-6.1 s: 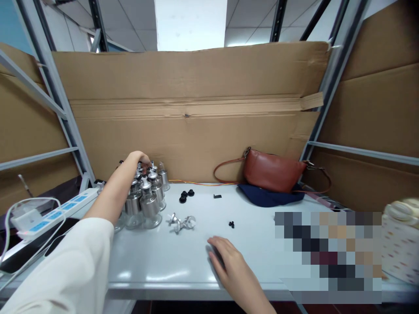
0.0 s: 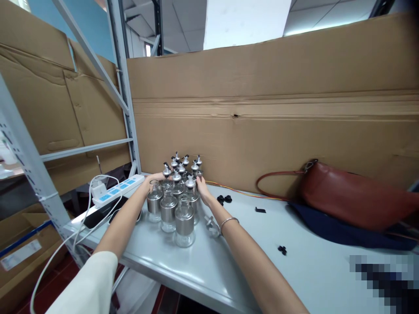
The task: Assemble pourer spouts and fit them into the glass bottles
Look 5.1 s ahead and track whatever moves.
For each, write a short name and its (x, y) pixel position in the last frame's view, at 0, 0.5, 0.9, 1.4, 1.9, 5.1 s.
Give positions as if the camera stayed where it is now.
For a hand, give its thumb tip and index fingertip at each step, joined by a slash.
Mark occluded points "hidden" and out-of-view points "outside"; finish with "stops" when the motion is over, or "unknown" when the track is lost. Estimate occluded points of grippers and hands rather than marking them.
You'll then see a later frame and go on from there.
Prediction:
right hand: (193, 175)/(194, 173) (190, 187)/(198, 177) (194, 182)/(202, 174) (186, 207)/(187, 192) (188, 198)/(194, 179) unknown

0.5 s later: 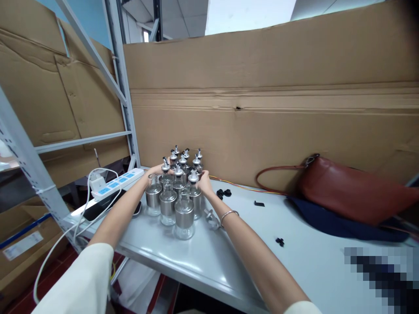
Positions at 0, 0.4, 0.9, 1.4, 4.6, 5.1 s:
cluster of glass bottles with pourers: (183, 175) (182, 174) (183, 175) (184, 170) (190, 171) (190, 171)
metal pourer spout: (227, 225) (227, 225) (227, 225) (227, 225) (234, 224) (265, 264)
left hand: (180, 169)/(180, 161) (175, 164)/(169, 158) (164, 185)/(170, 173) (175, 179)/(172, 168) (234, 224)/(228, 224) (266, 274)/(256, 261)
right hand: (190, 181)/(198, 171) (194, 176)/(202, 168) (186, 201)/(187, 186) (188, 192)/(194, 173) unknown

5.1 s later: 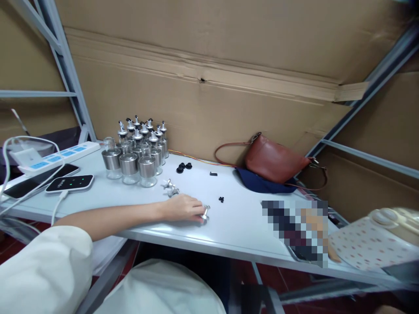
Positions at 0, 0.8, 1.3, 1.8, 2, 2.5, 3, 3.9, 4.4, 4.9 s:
metal pourer spout: (205, 214) (204, 204) (207, 204) (208, 203) (208, 203) (208, 202) (210, 204) (210, 205) (209, 205) (208, 207)
tiny black spout cap: hidden hidden hidden (223, 200) (223, 203) (219, 203) (215, 203) (214, 205) (213, 202) (210, 203)
left hand: (205, 220)/(201, 213) (198, 204)/(202, 203) (204, 215)/(211, 207) (205, 218)/(210, 209) (205, 218)/(211, 209) (204, 218)/(212, 208) (205, 219)/(211, 209) (205, 221)/(212, 211) (204, 220)/(211, 210) (202, 213)/(207, 212)

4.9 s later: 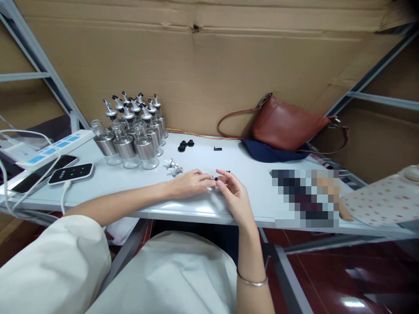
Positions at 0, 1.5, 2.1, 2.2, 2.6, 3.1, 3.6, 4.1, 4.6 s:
metal pourer spout: (213, 183) (209, 191) (208, 191) (208, 192) (208, 191) (215, 180) (219, 177) (214, 179) (212, 180)
black ribbed stopper: (181, 149) (181, 149) (182, 153) (183, 154) (184, 154) (205, 172) (204, 173) stops
left hand: (209, 189)/(213, 188) (191, 158)/(185, 152) (183, 153)/(186, 151) (180, 152)/(185, 154) (182, 150)/(184, 154) (199, 169)/(195, 174) (201, 170)/(196, 174) stops
right hand: (217, 181)/(214, 172) (213, 185)/(212, 185) (212, 185)/(211, 185) (212, 185)/(211, 185) (212, 185)/(212, 185) (219, 182)/(225, 186) (223, 179)/(228, 178) (218, 181)/(223, 182) (214, 182)/(218, 184)

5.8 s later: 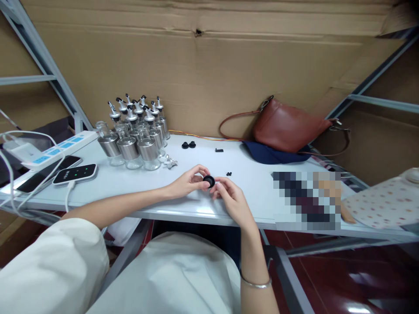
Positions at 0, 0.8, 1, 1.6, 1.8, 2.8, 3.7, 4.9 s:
black ribbed stopper: (209, 181) (212, 184) (210, 185) (208, 188) (207, 190) (213, 186) stops
left hand: (212, 185)/(208, 177) (213, 189)/(210, 181) (213, 191)/(208, 183) (209, 193)/(205, 184) (206, 196)/(203, 187) (207, 196)/(211, 182) (210, 194)/(212, 183) (210, 193)/(215, 183)
right hand: (215, 184)/(211, 183) (213, 188)/(212, 182) (212, 190)/(209, 183) (212, 192)/(207, 185) (211, 195)/(207, 188) (210, 192)/(217, 186) (210, 192)/(214, 190) (214, 187)/(211, 184)

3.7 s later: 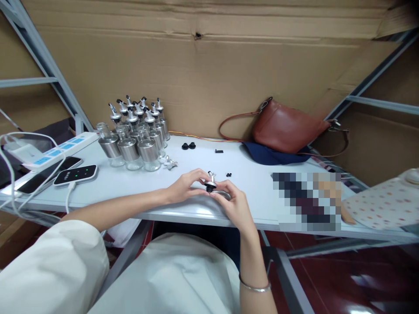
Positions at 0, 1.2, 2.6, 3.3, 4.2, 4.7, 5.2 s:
small black plastic lever: (219, 152) (219, 152) (219, 152) (228, 194) (216, 177) (213, 175) (213, 175)
right hand: (210, 192)/(214, 190) (214, 188)/(211, 185) (220, 153)/(220, 150) (241, 197)/(233, 200) (221, 180)/(215, 182) (218, 181)/(212, 178) (217, 181)/(213, 178)

